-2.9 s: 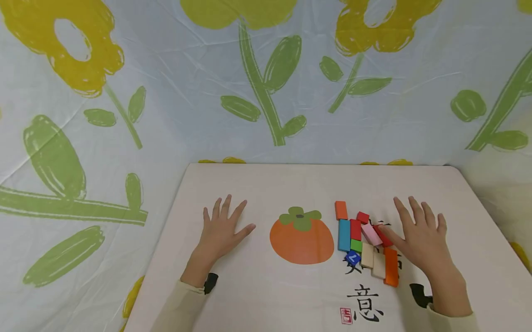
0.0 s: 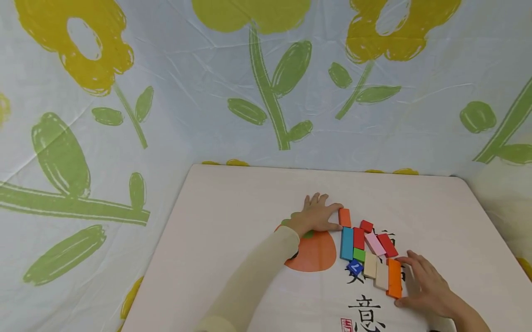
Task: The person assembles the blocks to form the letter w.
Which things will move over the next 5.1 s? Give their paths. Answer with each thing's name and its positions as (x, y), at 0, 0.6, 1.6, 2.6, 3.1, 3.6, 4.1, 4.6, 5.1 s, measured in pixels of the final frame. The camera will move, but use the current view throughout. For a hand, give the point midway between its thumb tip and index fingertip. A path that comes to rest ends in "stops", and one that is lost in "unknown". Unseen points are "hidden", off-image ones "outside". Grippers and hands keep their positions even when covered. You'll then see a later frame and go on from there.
short orange block: (345, 218) (343, 217) (319, 209) (251, 203) (226, 205) (220, 205) (231, 205) (234, 205) hidden
long orange block: (395, 279) (396, 278) (376, 252) (312, 230) (281, 226) (265, 230) (264, 231) (258, 232) (248, 229)
left hand: (345, 218) (344, 216) (320, 210) (251, 206) (225, 207) (219, 206) (230, 207) (232, 208) unknown
right hand: (399, 281) (399, 280) (379, 252) (316, 231) (286, 227) (270, 230) (268, 232) (262, 233) (252, 229)

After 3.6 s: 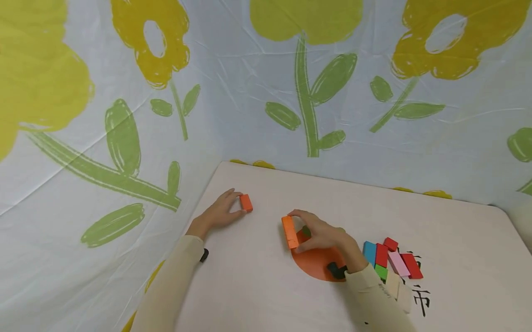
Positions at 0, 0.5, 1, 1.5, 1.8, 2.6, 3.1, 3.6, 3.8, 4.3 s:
short orange block: (246, 203) (257, 205) (259, 205) hidden hidden (258, 205) stops
long orange block: (290, 232) (288, 233) (283, 233) (272, 229) (269, 229) (267, 228) (266, 227) (264, 225) (264, 224) hidden
left hand: (245, 204) (255, 206) (257, 207) unknown
right hand: (294, 233) (292, 235) (286, 235) (275, 230) (272, 229) stops

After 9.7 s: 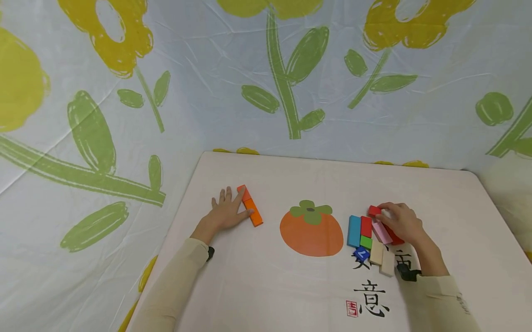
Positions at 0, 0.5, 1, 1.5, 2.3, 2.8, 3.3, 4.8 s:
small red square block: (375, 211) (358, 209) (329, 212) (296, 211) (270, 220) (269, 227) stops
right hand: (381, 214) (363, 211) (334, 213) (300, 213) (274, 222) (271, 229) stops

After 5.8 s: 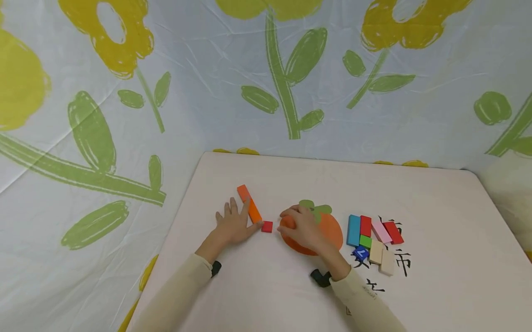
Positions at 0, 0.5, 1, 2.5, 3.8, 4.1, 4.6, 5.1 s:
red rectangular block: (393, 232) (393, 232) (393, 232) (394, 233) (396, 226) (394, 219) (364, 209) (325, 206)
right hand: (281, 225) (314, 222) (356, 225) (396, 235) (399, 227) (397, 220) (367, 211) (329, 208)

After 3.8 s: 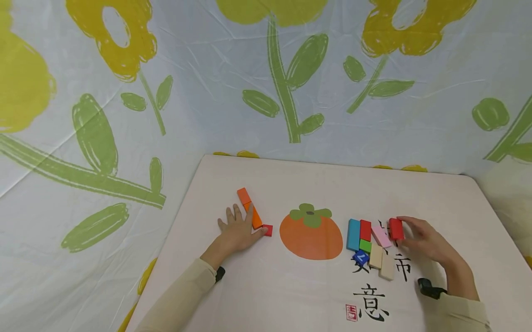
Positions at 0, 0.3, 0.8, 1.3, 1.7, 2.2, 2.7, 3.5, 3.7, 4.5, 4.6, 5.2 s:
red rectangular block: (396, 230) (394, 223) (364, 213) (325, 210) (303, 209) (285, 215) (281, 219) stops
right hand: (399, 230) (397, 224) (367, 214) (329, 212) (305, 211) (288, 218) (283, 221) (283, 222) (284, 221) (284, 221) (284, 221) (290, 220)

